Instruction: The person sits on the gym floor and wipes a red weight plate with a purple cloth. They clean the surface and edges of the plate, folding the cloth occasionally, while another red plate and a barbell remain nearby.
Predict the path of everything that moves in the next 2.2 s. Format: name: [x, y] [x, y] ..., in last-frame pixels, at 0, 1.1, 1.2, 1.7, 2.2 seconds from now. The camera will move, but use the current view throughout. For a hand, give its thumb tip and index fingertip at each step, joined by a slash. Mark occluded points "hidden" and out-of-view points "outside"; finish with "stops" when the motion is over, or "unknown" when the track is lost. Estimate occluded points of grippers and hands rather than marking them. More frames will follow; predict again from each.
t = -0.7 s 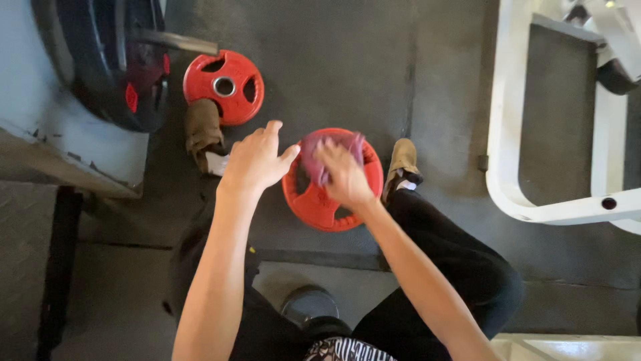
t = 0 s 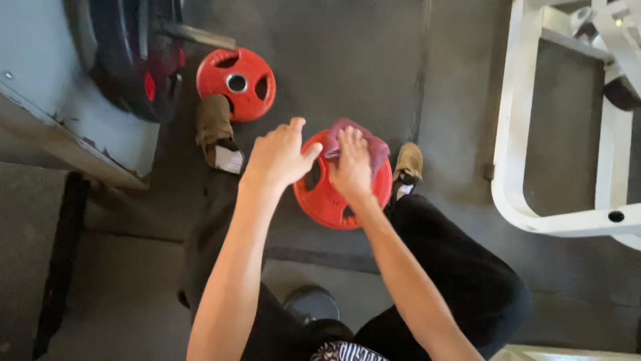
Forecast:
purple cloth: [357, 148] [351, 194] [341, 202] [414, 184] [344, 218]
left hand: [316, 155]/[301, 133] [321, 166]/[305, 147] [324, 170]/[308, 151] [330, 172]/[319, 152] [329, 168]/[319, 149]
right hand: [339, 168]/[347, 138] [339, 219]/[338, 191] [334, 231]/[328, 204] [394, 199]/[408, 179] [339, 239]/[344, 240]

